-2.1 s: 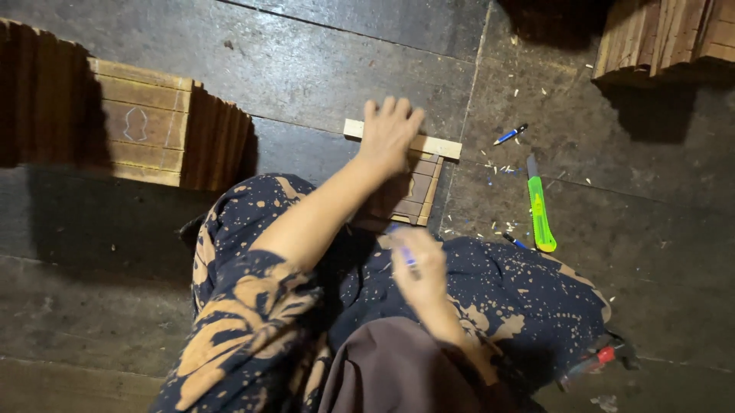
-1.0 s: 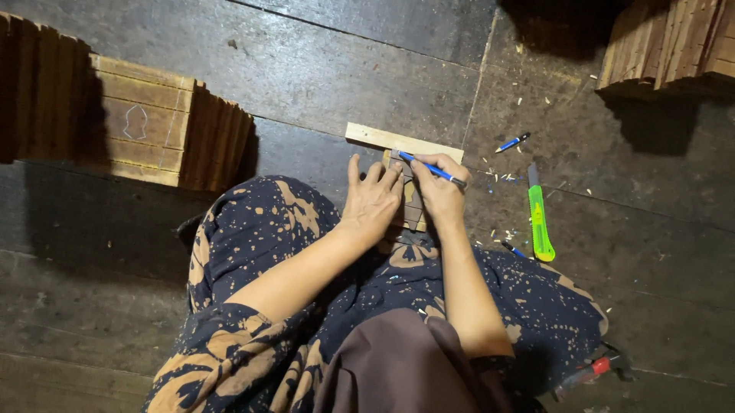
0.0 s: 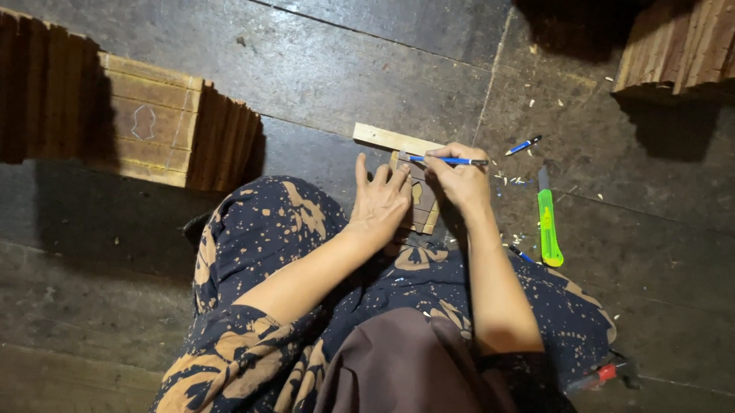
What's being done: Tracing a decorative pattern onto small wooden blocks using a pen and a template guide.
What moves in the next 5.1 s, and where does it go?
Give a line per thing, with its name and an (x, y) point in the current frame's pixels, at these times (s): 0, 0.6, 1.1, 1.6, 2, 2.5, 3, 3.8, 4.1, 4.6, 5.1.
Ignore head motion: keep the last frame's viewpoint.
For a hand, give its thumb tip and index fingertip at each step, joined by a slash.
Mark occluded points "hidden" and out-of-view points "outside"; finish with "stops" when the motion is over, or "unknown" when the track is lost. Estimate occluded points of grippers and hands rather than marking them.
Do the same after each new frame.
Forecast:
blue pen: (448, 161) (464, 149) (464, 177) (436, 223) (429, 221) (437, 223) (438, 219) (444, 207) (445, 204) (423, 225) (416, 211)
left hand: (399, 196)/(410, 179) (401, 196)/(410, 180) (398, 195)/(408, 181) (400, 206)/(407, 180) (397, 204)/(407, 178) (401, 206)/(406, 179) (403, 208)/(407, 180) (401, 210)/(406, 180) (401, 213)/(407, 177) (399, 206)/(407, 178) (401, 203)/(406, 178)
right hand: (427, 159)/(427, 153) (449, 157)/(445, 152) (451, 175)/(447, 172) (426, 209)/(426, 208) (421, 207)/(419, 205) (427, 207)/(424, 206) (423, 210)/(423, 208) (426, 212)/(427, 206) (429, 208)/(429, 203) (421, 220)/(416, 211) (409, 207)/(409, 208)

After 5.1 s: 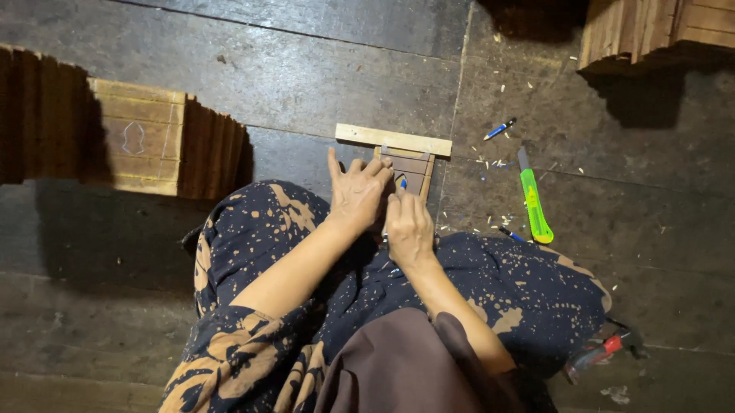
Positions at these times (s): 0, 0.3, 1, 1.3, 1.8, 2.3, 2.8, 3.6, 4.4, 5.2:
blue pen: (399, 201) (394, 200) (400, 200) (405, 179) (414, 147) (427, 159) (426, 232) (391, 271) (405, 252) (423, 218)
brown template with leaf-shaped cutout: (400, 185) (400, 185) (400, 185) (400, 185) (400, 185) (400, 185) (400, 185) (400, 185) (400, 185) (438, 193)
left hand: (387, 197)/(388, 172) (385, 191)/(388, 173) (376, 187)/(390, 171) (376, 190)/(390, 173) (385, 204)/(389, 174) (388, 205)/(389, 173) (386, 205)/(387, 173) (385, 205)/(387, 174) (387, 205)/(389, 172) (373, 167)/(375, 157)
right hand: (391, 197)/(392, 198) (390, 195)/(391, 198) (389, 206)/(386, 213) (386, 200)/(389, 201) (406, 164)/(409, 171) (406, 174)/(406, 170) (410, 218)/(406, 218) (376, 250)/(369, 250) (404, 235)/(396, 233) (419, 226)/(433, 210)

